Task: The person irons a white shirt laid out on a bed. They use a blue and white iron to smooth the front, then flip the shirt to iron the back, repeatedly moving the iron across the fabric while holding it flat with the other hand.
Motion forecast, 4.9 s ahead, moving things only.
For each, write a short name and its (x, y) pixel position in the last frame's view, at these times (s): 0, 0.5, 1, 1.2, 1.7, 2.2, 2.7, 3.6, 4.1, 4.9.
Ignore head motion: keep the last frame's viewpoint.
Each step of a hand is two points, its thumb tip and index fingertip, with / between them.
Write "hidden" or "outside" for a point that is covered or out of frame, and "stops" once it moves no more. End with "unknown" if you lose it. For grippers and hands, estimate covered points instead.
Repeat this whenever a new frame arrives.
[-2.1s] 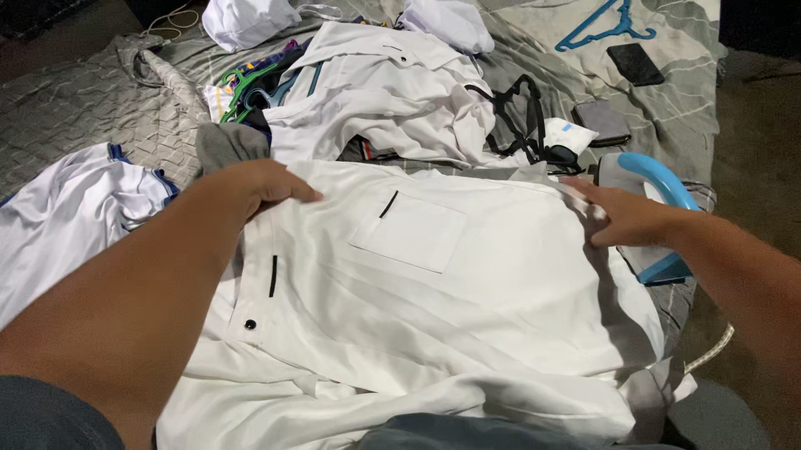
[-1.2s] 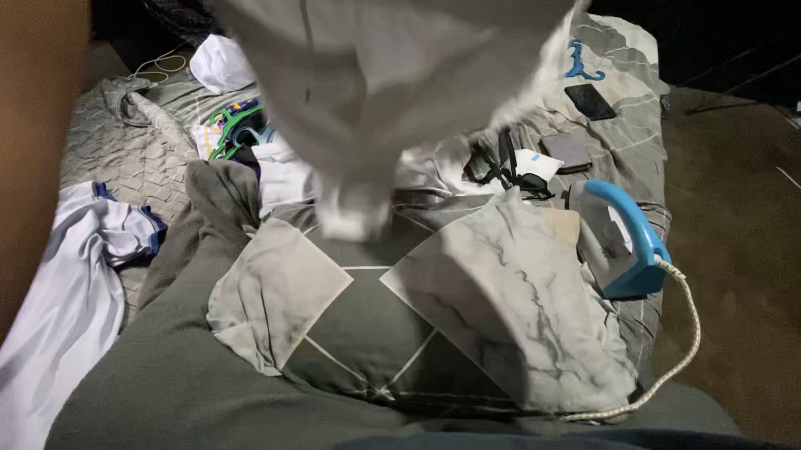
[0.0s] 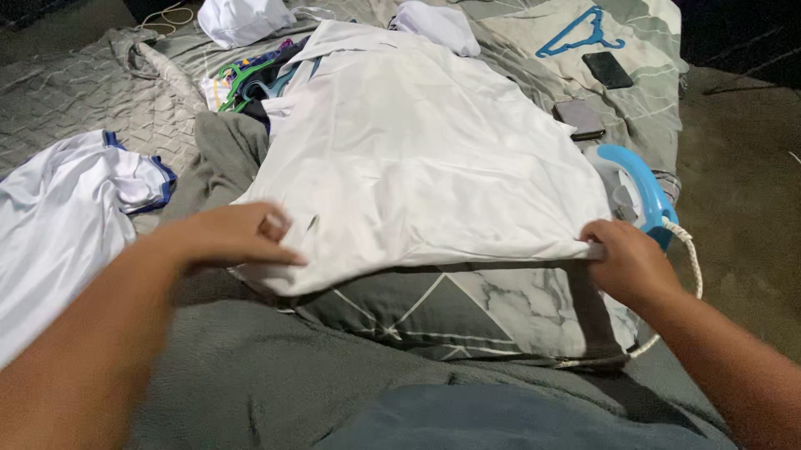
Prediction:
white short-sleeved shirt: (419, 175) (413, 172) (414, 194) (411, 194) (417, 193) (423, 203) (413, 201) (419, 201) (417, 193) (413, 191)
left hand: (293, 261)/(286, 231) (315, 325)/(325, 235) (322, 362)/(342, 356) (297, 398)/(323, 383) (260, 231)/(228, 196) (247, 218)/(199, 174) (260, 259)/(221, 181) (218, 237)/(225, 197) (431, 229)/(433, 185) (477, 280)/(480, 235)
right hand: (595, 263)/(586, 239) (597, 287)/(588, 264) (589, 294)/(575, 278) (592, 317)/(578, 302) (411, 358)/(371, 322) (386, 388)/(334, 330) (585, 304)/(551, 254) (607, 277)/(610, 287) (547, 272)/(561, 237) (636, 217)/(653, 178)

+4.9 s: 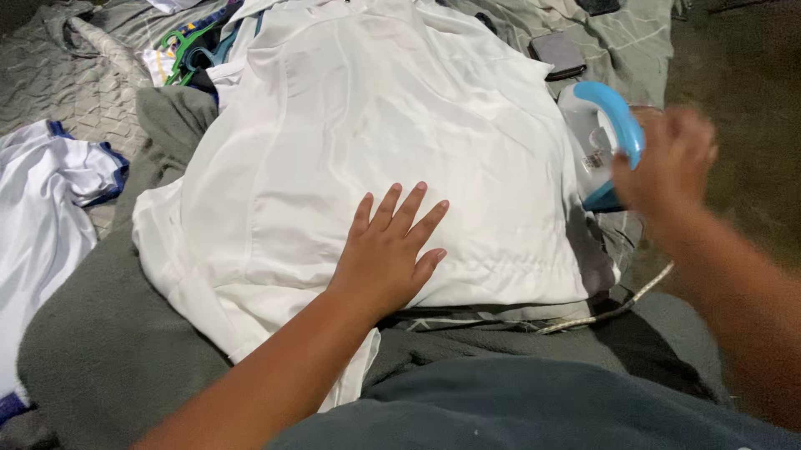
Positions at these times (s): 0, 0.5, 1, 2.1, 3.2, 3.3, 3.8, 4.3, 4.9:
blue and white iron: (601, 144) (636, 147) (559, 235) (533, 261) (494, 278) (453, 283) (510, 276) (410, 283) (341, 286)
left hand: (441, 253)/(443, 204) (432, 255)/(439, 210) (428, 254)/(439, 207) (408, 250)/(428, 206) (357, 250)/(394, 209) (355, 252)/(393, 211) (347, 238)/(379, 193) (283, 169)/(330, 171) (254, 160)/(310, 157)
right hand: (619, 167)/(636, 122) (656, 145)/(681, 113) (623, 255)/(614, 216) (574, 264)/(567, 248) (557, 285)/(543, 271) (521, 288)/(505, 273) (570, 280)/(565, 267) (459, 301)/(484, 272) (389, 305)/(414, 272)

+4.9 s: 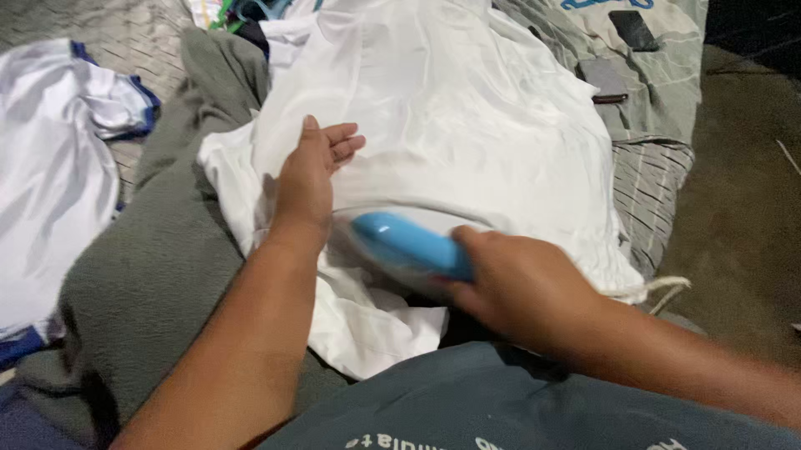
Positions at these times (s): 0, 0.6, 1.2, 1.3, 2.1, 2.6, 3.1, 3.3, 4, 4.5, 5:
blue and white iron: (425, 260) (424, 223) (404, 236) (413, 254) (397, 255) (431, 243) (427, 244) (406, 209) (412, 205) (403, 200) (543, 220)
left hand: (309, 118)/(357, 127) (303, 124)/(346, 127) (303, 122)/(346, 125) (300, 123)/(344, 127) (296, 124)/(342, 127) (281, 117)/(322, 113) (294, 120)/(306, 110) (304, 120)/(310, 108) (309, 127)/(309, 111) (324, 136)/(315, 116) (362, 150)/(343, 121)
right hand: (440, 288)/(462, 258) (426, 226)/(425, 156) (398, 262)/(390, 186) (416, 293)/(401, 211) (397, 300)/(376, 222) (418, 235)/(412, 172) (400, 225)/(393, 160) (377, 180)/(379, 126) (386, 174)/(380, 117) (378, 170)/(373, 109) (542, 176)/(543, 131)

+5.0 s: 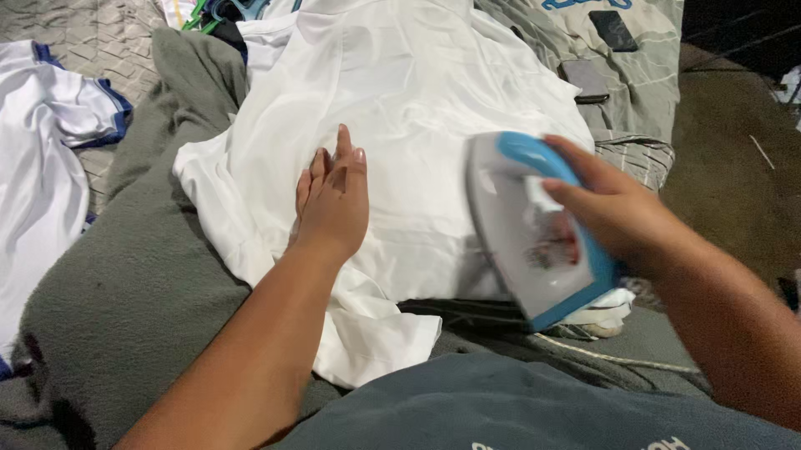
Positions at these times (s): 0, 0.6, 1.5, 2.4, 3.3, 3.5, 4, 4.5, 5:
blue and white iron: (541, 228) (525, 257) (522, 202) (547, 240) (550, 193) (563, 248) (548, 207) (497, 191) (485, 207)
left hand: (360, 160)/(340, 131) (423, 198)/(403, 150) (452, 223)/(444, 173) (442, 221)/(435, 171) (445, 222)/(441, 174) (438, 216)/(428, 167) (435, 218)/(423, 169) (432, 220)/(424, 169) (424, 214)/(413, 166)
right hand: (539, 184)/(539, 139) (525, 242)/(535, 184) (518, 159)/(535, 115) (547, 201)/(564, 158) (554, 150)/(564, 118) (564, 210)/(578, 169) (549, 164)/(552, 130) (487, 146)/(494, 107) (468, 167)/(475, 121)

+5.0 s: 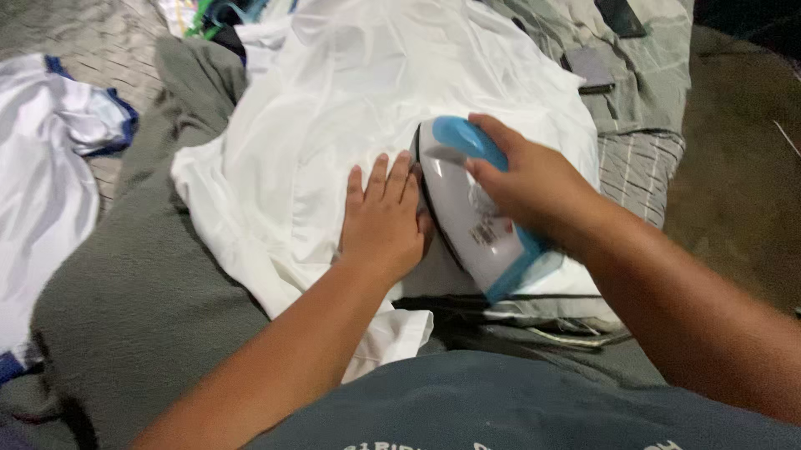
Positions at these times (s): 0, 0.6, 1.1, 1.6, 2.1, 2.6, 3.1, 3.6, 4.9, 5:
blue and white iron: (482, 206) (480, 204) (488, 241) (560, 215) (487, 241) (562, 239) (613, 277) (597, 228) (597, 262) (595, 264)
left hand: (423, 213)/(412, 164) (426, 216)/(412, 166) (431, 222)/(415, 168) (425, 217)/(413, 165) (423, 217)/(413, 164) (417, 213)/(410, 161) (434, 208)/(432, 156) (533, 234)/(532, 188) stops
right hand: (464, 166)/(472, 118) (462, 161)/(471, 115) (477, 215)/(484, 160) (565, 177)/(583, 137) (490, 221)/(497, 169) (562, 204)/(581, 159) (626, 242)/(634, 204) (608, 182)/(618, 154) (614, 222)/(629, 193) (617, 226)/(628, 199)

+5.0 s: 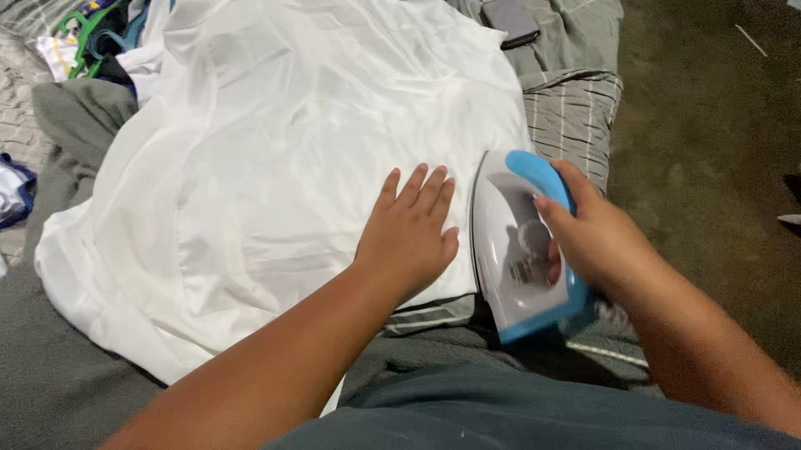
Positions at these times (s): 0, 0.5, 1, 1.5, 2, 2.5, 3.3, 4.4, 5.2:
blue and white iron: (531, 246) (546, 251) (543, 258) (528, 249) (552, 206) (486, 237) (445, 185) (486, 218) (488, 171)
left hand: (454, 231)/(449, 182) (452, 229)/(446, 179) (454, 230)/(449, 179) (451, 231)/(448, 179) (451, 236)/(446, 185) (402, 229)/(386, 180) (388, 233)/(381, 181) (397, 229)/(383, 178) (391, 229)/(378, 178)
right hand: (540, 203)/(554, 168) (566, 202)/(576, 181) (558, 203)/(565, 181) (542, 197)/(557, 170) (576, 150)/(585, 131) (488, 198)/(504, 150) (429, 145)/(436, 96) (479, 177)/(491, 128) (478, 128)/(489, 87)

